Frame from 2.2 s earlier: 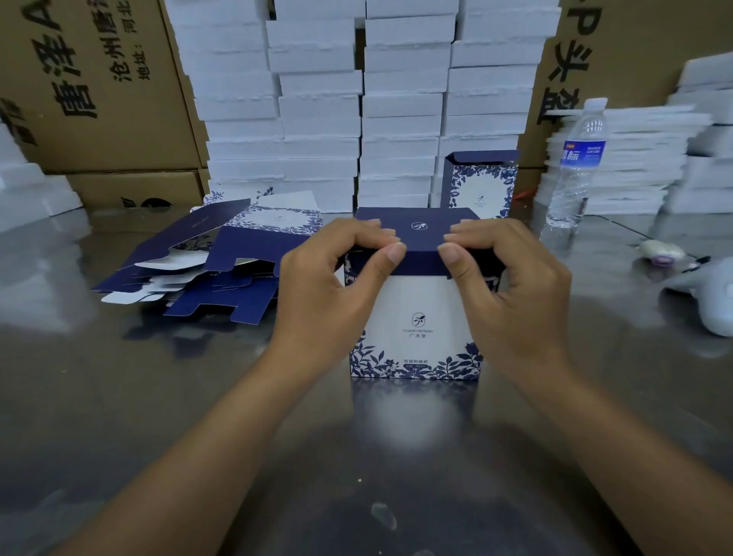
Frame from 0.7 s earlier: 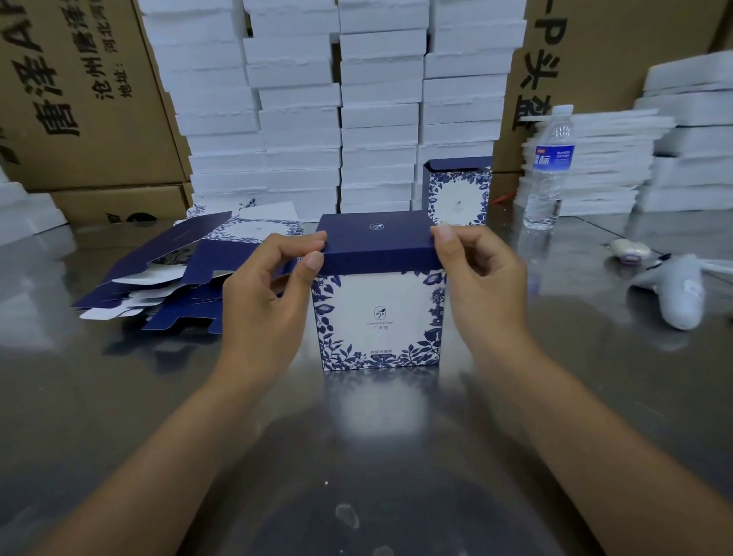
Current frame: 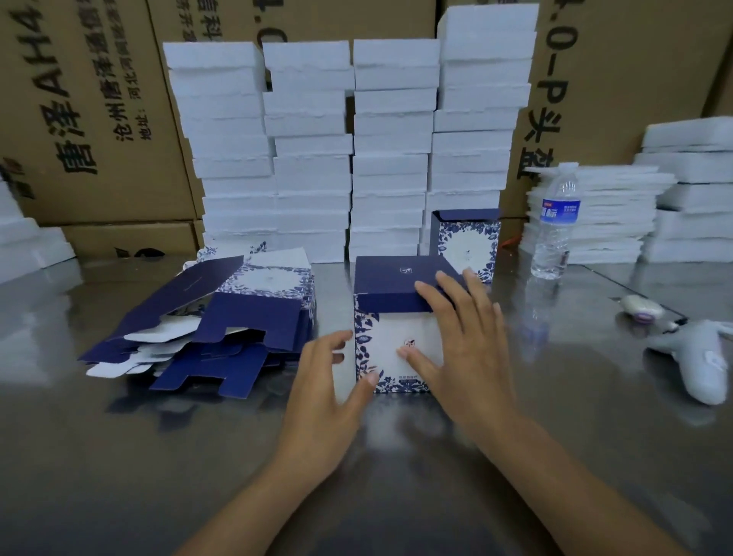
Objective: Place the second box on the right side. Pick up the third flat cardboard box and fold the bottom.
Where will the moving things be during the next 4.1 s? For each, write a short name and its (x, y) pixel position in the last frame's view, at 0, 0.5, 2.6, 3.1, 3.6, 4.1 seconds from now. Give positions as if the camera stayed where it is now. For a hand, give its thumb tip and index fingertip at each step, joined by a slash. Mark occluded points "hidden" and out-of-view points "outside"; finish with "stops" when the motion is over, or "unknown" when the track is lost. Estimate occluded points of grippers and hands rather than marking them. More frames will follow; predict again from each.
navy and white floral cardboard box: (403, 324) hidden (410, 224) stops
navy and white floral cardboard box: (223, 295) (223, 295) hidden (401, 318) (396, 348) (399, 358)

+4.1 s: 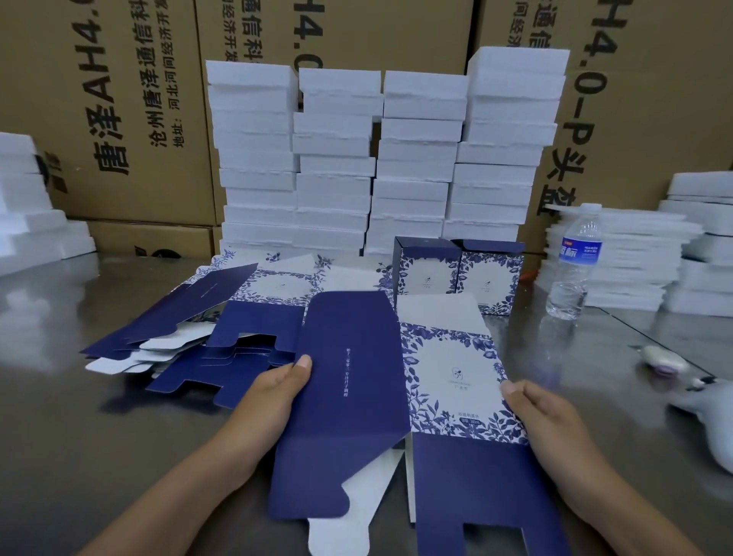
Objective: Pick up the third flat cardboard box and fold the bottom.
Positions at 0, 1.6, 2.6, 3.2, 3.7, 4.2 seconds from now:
navy and white floral cardboard box: (403, 387) (405, 433) (413, 417) (468, 430) (403, 432) (407, 427)
left hand: (309, 352)/(339, 376) (303, 343)/(330, 366) (312, 326)/(351, 347) (393, 418)/(389, 401) (342, 383)/(336, 353) (301, 347)/(314, 377)

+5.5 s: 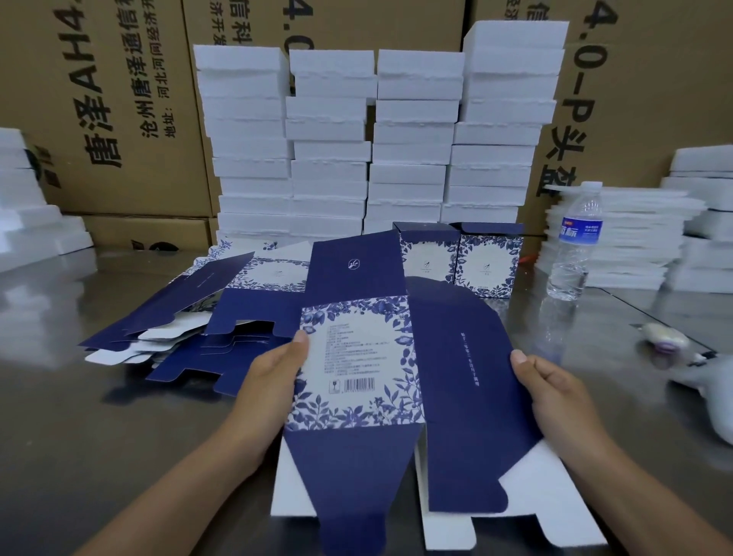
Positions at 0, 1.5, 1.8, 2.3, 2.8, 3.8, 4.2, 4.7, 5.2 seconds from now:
navy and white floral cardboard box: (412, 365) (402, 331) (404, 325) (398, 323) (402, 316) (409, 348) (420, 337) (410, 335) (404, 340)
left hand: (305, 328)/(337, 349) (297, 322)/(326, 346) (300, 323)/(328, 346) (298, 326)/(329, 340) (301, 328)/(326, 343) (343, 344)/(369, 325) (349, 399)/(346, 320) (367, 388)/(344, 316) (349, 359)/(337, 322)
right hand: (504, 347)/(497, 385) (499, 354)/(486, 391) (500, 354)/(491, 392) (490, 357)/(472, 390) (488, 356)/(493, 395) (427, 456)/(464, 322) (474, 368)/(462, 336) (480, 357)/(459, 382) (494, 352)/(454, 360)

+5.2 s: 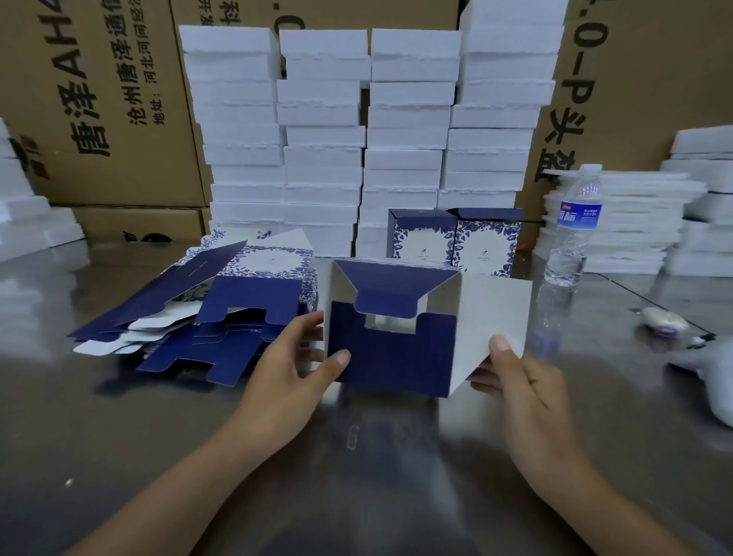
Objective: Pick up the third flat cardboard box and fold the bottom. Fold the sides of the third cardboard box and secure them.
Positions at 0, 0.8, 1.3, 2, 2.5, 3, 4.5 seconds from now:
navy and white floral cardboard box: (399, 326) (390, 327) (402, 315) (397, 291) (387, 281) (391, 297) (398, 334)
left hand: (343, 346)/(330, 309) (322, 334)/(328, 377) (359, 354)/(346, 377) (375, 356)/(362, 401) (408, 379)/(380, 418) (410, 383)/(409, 432) (365, 342)/(335, 278)
right hand: (490, 336)/(450, 344) (434, 373)/(455, 388) (460, 352)/(469, 405) (444, 347)/(445, 401) (419, 368)/(452, 432) (401, 376)/(430, 450) (411, 391)/(463, 293)

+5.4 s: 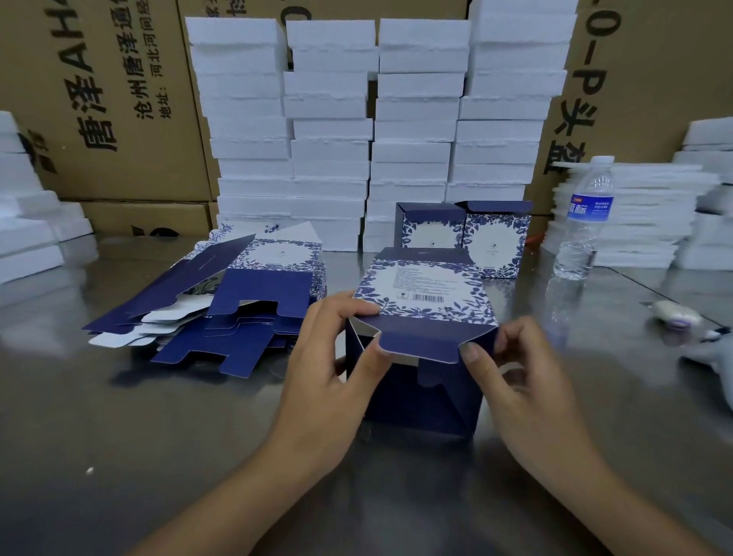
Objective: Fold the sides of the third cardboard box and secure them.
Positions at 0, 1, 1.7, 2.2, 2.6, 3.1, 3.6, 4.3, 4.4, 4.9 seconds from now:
navy and white floral cardboard box: (421, 335) (416, 332) (408, 327) (387, 323) (394, 329) (454, 345) (440, 357) (441, 353) (444, 348) (444, 346)
left hand: (393, 333)/(387, 309) (386, 332)/(380, 310) (375, 324)/(371, 307) (320, 294)/(333, 313) (335, 302)/(352, 301) (388, 331)/(411, 287) (413, 357)/(373, 371) (403, 350)/(357, 384) (402, 374)/(357, 395) (409, 385)/(360, 407)
right hand: (459, 343)/(488, 358) (454, 361)/(487, 404) (441, 380)/(467, 408) (434, 386)/(478, 416) (446, 377)/(472, 373) (502, 325)/(482, 313) (522, 328)/(483, 326) (518, 328)/(476, 321) (515, 323)/(478, 317) (516, 320)/(478, 316)

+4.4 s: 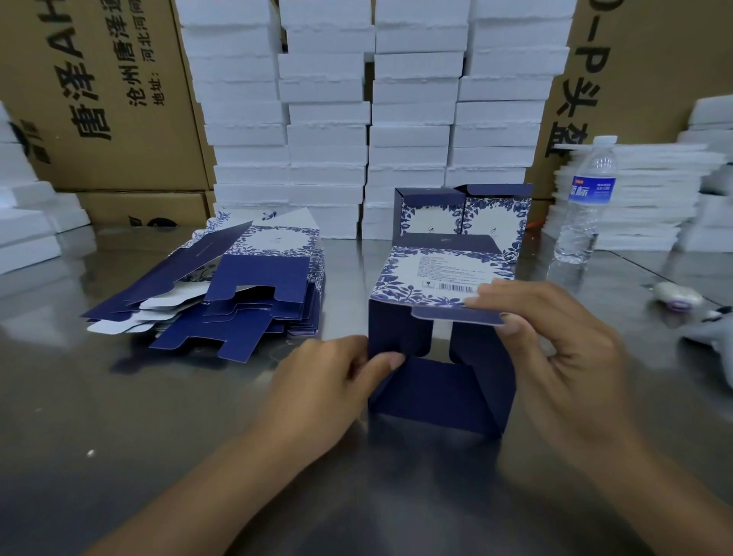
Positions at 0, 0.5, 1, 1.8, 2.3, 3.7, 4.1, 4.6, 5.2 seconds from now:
navy and white floral cardboard box: (441, 327) (441, 326) (441, 324) (460, 325) (428, 341) (427, 334) (425, 331) stops
left hand: (399, 353)/(355, 377) (406, 365)/(358, 388) (398, 387)/(354, 403) (412, 367)/(379, 373) (427, 332)/(421, 313) (370, 300)/(396, 291) (363, 296)/(385, 283) (356, 290)/(378, 278) (422, 365)/(375, 258)
right hand: (512, 298)/(475, 295) (513, 296)/(475, 294) (509, 299)/(472, 293) (475, 317)/(491, 302) (447, 331)/(451, 308) (483, 301)/(475, 305) (491, 300)/(483, 297) (479, 318)/(476, 294) (443, 356)/(482, 288)

